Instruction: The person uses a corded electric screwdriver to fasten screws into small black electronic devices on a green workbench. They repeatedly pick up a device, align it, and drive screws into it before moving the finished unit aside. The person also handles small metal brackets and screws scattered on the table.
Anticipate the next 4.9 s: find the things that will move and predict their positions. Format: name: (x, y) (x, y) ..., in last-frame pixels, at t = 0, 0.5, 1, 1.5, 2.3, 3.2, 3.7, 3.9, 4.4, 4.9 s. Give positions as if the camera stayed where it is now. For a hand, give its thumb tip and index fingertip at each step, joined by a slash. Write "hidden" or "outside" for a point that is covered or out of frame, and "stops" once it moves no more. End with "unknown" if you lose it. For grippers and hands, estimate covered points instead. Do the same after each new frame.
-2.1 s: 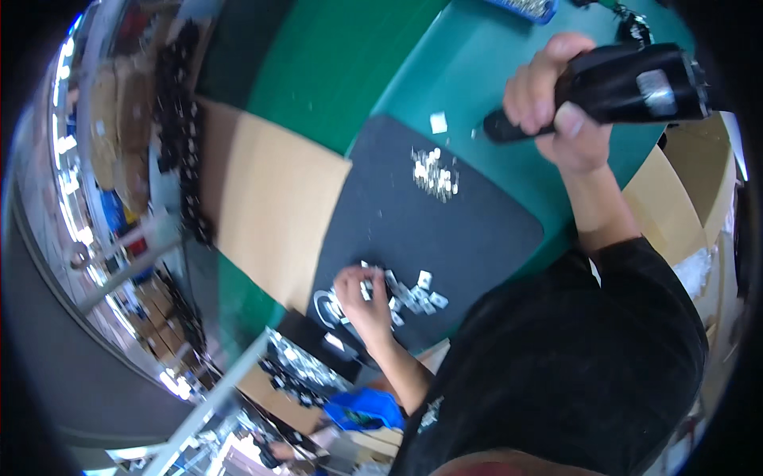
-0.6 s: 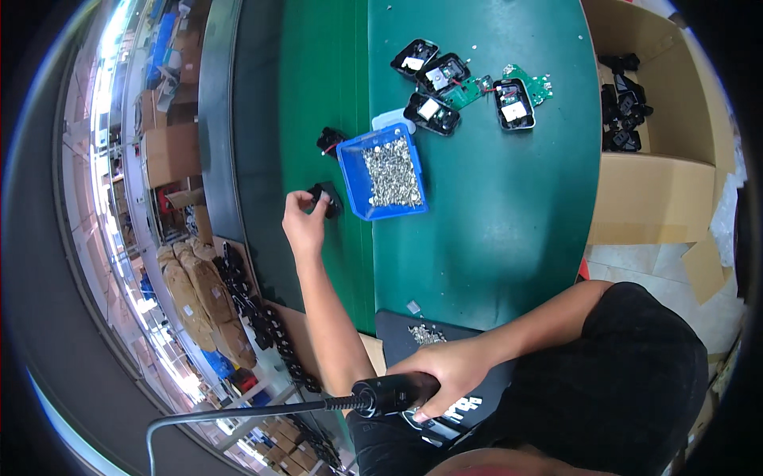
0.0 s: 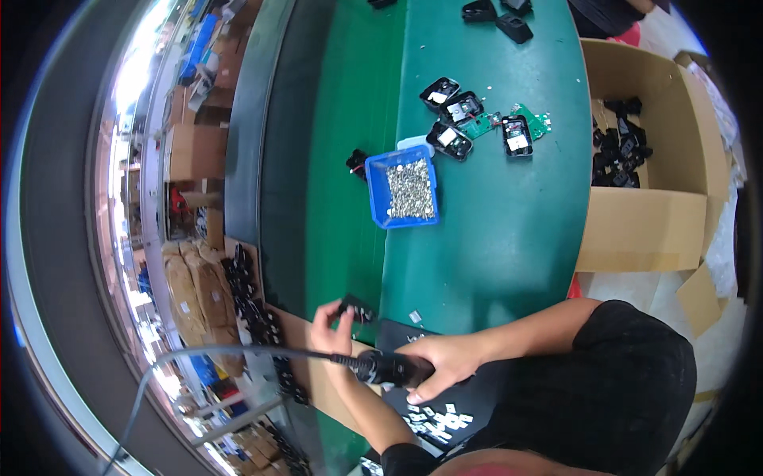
black corded electric screwdriver: (391, 369) (411, 358) (420, 422) (431, 429) (416, 426) (404, 409) (397, 423) (394, 422) (462, 304) (459, 292)
small black device housing: (355, 312) (420, 396) (413, 407) (413, 407) (426, 393) (430, 392) (429, 392) (429, 392) (422, 392) (339, 356)
square metal bracket: (385, 311) (419, 394) (411, 406) (411, 406) (422, 389) (427, 388) (425, 389) (425, 388) (419, 389) (335, 356)
small silver screw: hidden (416, 408) (433, 424) (432, 434) (406, 427) hidden hidden hidden hidden hidden
left hand: (351, 311)/(342, 304) (423, 396)/(406, 389) (460, 400)/(445, 397) (454, 417)/(447, 404) (449, 389)/(411, 385) (454, 386)/(418, 381) (452, 387)/(416, 382) (452, 386)/(416, 380) (446, 387)/(407, 380) (353, 356)/(325, 353)
right hand: (411, 401)/(396, 389) (416, 376)/(383, 346) (426, 433)/(384, 415) (436, 449)/(384, 431) (423, 440)/(389, 411) (403, 414)/(388, 391) (410, 431)/(390, 418) (407, 429)/(385, 414) (451, 310)/(431, 276) (451, 310)/(432, 263)

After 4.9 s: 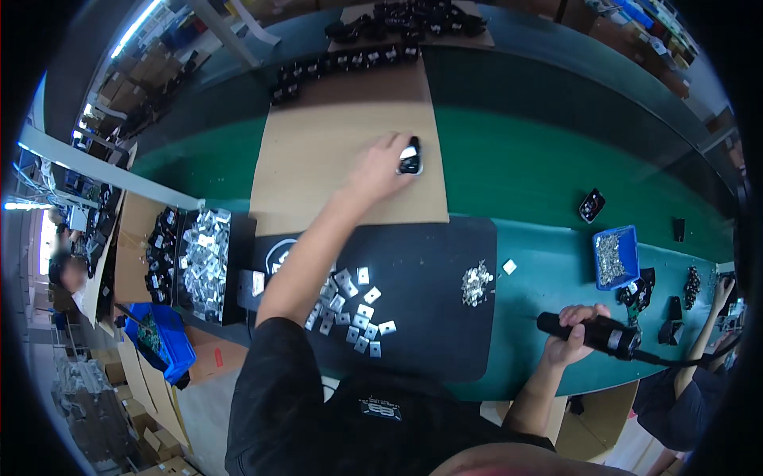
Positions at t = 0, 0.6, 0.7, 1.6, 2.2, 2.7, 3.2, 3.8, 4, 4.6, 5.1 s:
black corded electric screwdriver: (590, 332) (589, 344) (589, 344) (591, 333) (579, 300) (588, 306) (576, 294) (574, 296) (571, 297) (572, 296) (594, 314)
small black device housing: (409, 157) (314, 93) (312, 94) hidden hidden hidden hidden hidden hidden hidden hidden
small black device housing: (591, 205) (591, 205) (591, 205) (591, 205) (591, 205) (591, 205) (591, 205) (591, 205) (591, 205) (562, 197) (418, 293)
square metal bracket: hidden hidden hidden hidden hidden (393, 337) (496, 237) (570, 180) (563, 188) (554, 190) (418, 289)
left hand: (410, 176)/(407, 137) (320, 112)/(309, 85) (320, 110)/(309, 83) (337, 227)/(346, 197) (388, 336)/(390, 307) (394, 336)/(390, 331) (482, 234)/(480, 225) (561, 178)/(561, 169) (556, 184)/(557, 176) (550, 189)/(555, 177) (411, 280)/(417, 265)
right hand: (579, 329)/(601, 302) (587, 337)/(602, 324) (588, 336)/(602, 323) (576, 314)/(612, 303) (551, 279)/(589, 260) (565, 288)/(598, 267) (546, 293)/(570, 262) (544, 298)/(571, 269) (542, 300)/(569, 269) (543, 300)/(569, 270) (570, 310)/(592, 276)

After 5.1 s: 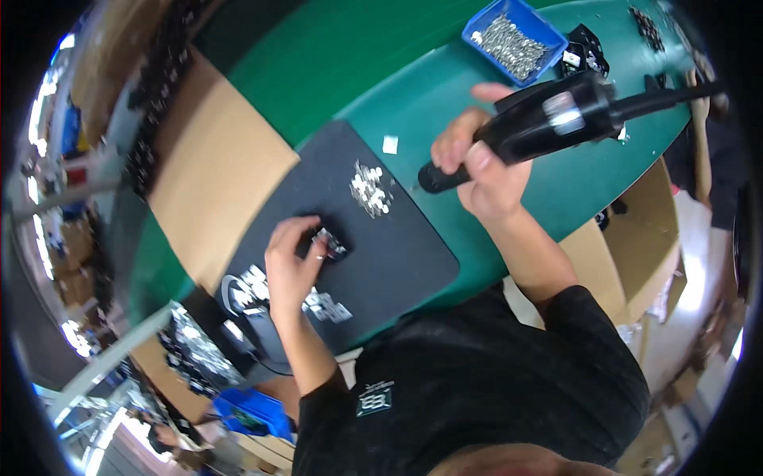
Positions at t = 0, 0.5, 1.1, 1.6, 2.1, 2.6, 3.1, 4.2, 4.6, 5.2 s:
black corded electric screwdriver: (519, 131) (469, 241) (449, 302) (416, 297) (422, 276) (403, 252) (397, 251) (374, 266) (392, 267) (388, 266)
small black device housing: (324, 243) (323, 240) (323, 240) (323, 240) (323, 240) (354, 254) (354, 251) (356, 256) (357, 254) (361, 246)
square metal bracket: (323, 238) (322, 235) (322, 235) (322, 235) (322, 235) (354, 245) (355, 243) hidden hidden hidden
small silver screw: hidden (367, 274) (373, 305) (366, 305) (340, 294) (326, 265) hidden hidden hidden hidden
left hand: (318, 232)/(312, 215) (371, 285)/(348, 268) (408, 293)/(395, 283) (401, 297)/(391, 278) (351, 265)/(300, 218) (372, 265)/(349, 226) (373, 267)/(349, 222) (373, 269)/(356, 227) stops
right hand: (470, 152)/(477, 83) (519, 266)/(484, 159) (494, 352)/(458, 246) (447, 336)/(406, 227) (419, 303)/(426, 182) (381, 259)/(405, 166) (381, 255)/(397, 179) (377, 306)/(356, 255) (384, 310)/(365, 277) (371, 310)/(356, 279)

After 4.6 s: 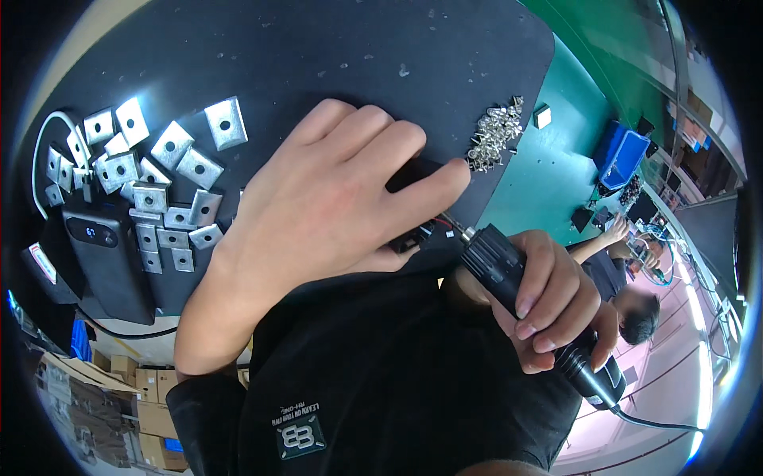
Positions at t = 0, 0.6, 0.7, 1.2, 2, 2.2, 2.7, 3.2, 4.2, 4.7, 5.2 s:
black corded electric screwdriver: (544, 312) (548, 313) (546, 312) (580, 313) (617, 222) (609, 217) (603, 212) (611, 227) (609, 237) (617, 218) (609, 235)
small black device housing: (414, 208) (425, 198) (424, 198) (420, 221) (417, 193) (422, 191) hidden hidden hidden hidden hidden
square metal bracket: hidden hidden hidden (427, 208) (420, 178) (424, 175) hidden hidden hidden hidden hidden
square metal bracket: hidden hidden hidden hidden hidden hidden hidden hidden (225, 116) (220, 112) (227, 87)
left hand: (397, 234)/(447, 176) (395, 235)/(453, 177) (394, 237)/(452, 178) (399, 241)/(449, 168) (385, 204)/(451, 143) (391, 206)/(449, 135) unknown
right hand: (540, 367)/(609, 367) (541, 371)/(607, 369) (541, 368)/(602, 369) (562, 340)/(647, 313) (618, 205)/(638, 197) (607, 193)/(627, 188) (600, 190)/(615, 185) (601, 202)/(617, 192) (599, 194)/(628, 205) (610, 191)/(628, 183) (592, 219)/(636, 194)

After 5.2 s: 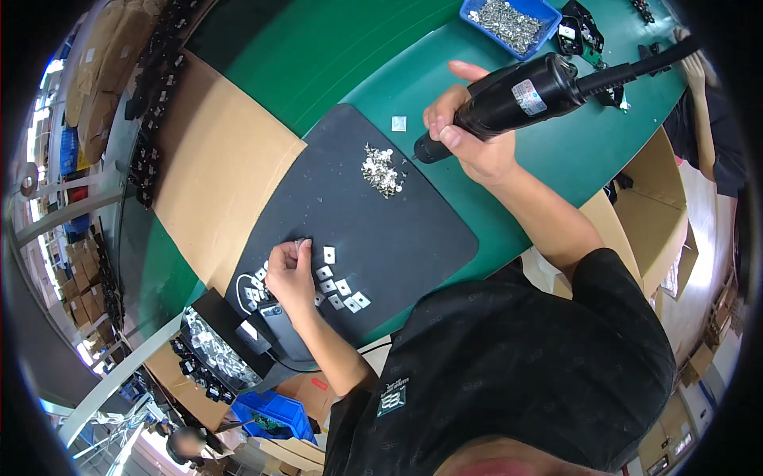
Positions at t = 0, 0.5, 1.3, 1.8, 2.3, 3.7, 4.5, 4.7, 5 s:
black corded electric screwdriver: (501, 105) (523, 95) (413, 158) (434, 145) (457, 126) (520, 96) (540, 83) (553, 77) (540, 97)
small black device housing: outside outside outside outside outside (351, 243) (345, 249) (348, 249) (347, 242)
square metal bracket: (300, 244) (297, 243) outside outside outside (337, 240) hidden hidden hidden
left hand: (305, 243)/(297, 251) (302, 246)/(296, 250) (393, 3)/(384, 3) outside outside (335, 244)/(323, 218) (356, 230)/(345, 216) (359, 228)/(351, 215) (356, 227)/(344, 213)
right hand: (439, 137)/(448, 61) (462, 115)/(476, 41) (424, 214)/(368, 182) (460, 192)/(391, 182) (475, 166)/(428, 159) (528, 96)/(466, 31) (573, 95)/(495, 38) (591, 93)/(516, 38) (582, 101)/(523, 45)

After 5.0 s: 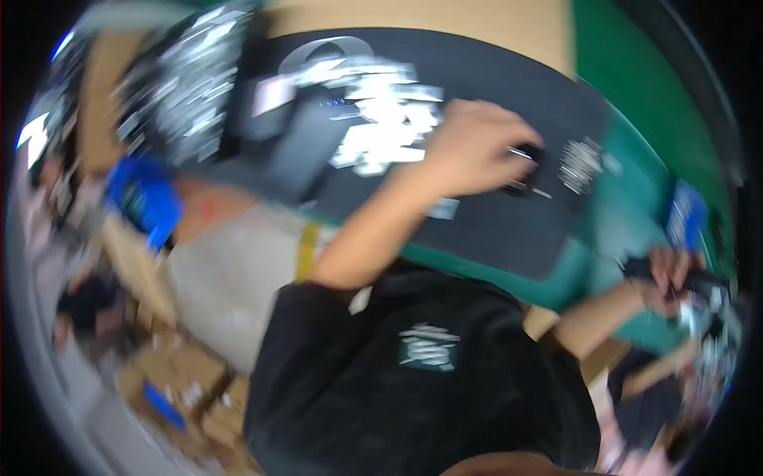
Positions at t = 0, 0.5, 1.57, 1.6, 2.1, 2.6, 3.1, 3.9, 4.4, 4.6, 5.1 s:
black corded electric screwdriver: (674, 276) (661, 304) (640, 330) (639, 330) (638, 329) (636, 330) (639, 314) (634, 257) (632, 245) stops
small black device housing: (521, 167) (524, 167) (518, 166) (518, 166) (518, 166) (518, 166) (517, 191) (521, 202) stops
square metal bracket: hidden (513, 163) (524, 163) (524, 163) (524, 163) (524, 163) (524, 182) (529, 195) (529, 197) (529, 198) hidden
small silver screw: hidden (595, 255) (560, 280) (560, 280) (557, 281) (560, 275) (571, 248) hidden hidden hidden hidden
left hand: (523, 164)/(529, 144) (506, 159)/(529, 129) (533, 287)/(543, 273) (533, 287)/(542, 273) (531, 289)/(539, 274) (528, 292)/(543, 266) (497, 209)/(545, 167) (505, 225)/(547, 181) stops
right hand: (682, 305)/(697, 257) (667, 316)/(689, 282) (646, 377)/(686, 333) (646, 378)/(686, 335) (641, 376)/(683, 331) (636, 379)/(677, 338) (634, 361)/(679, 322) (628, 282)/(676, 239) (623, 271)/(673, 228) (622, 272)/(672, 228) (623, 275)/(668, 234)

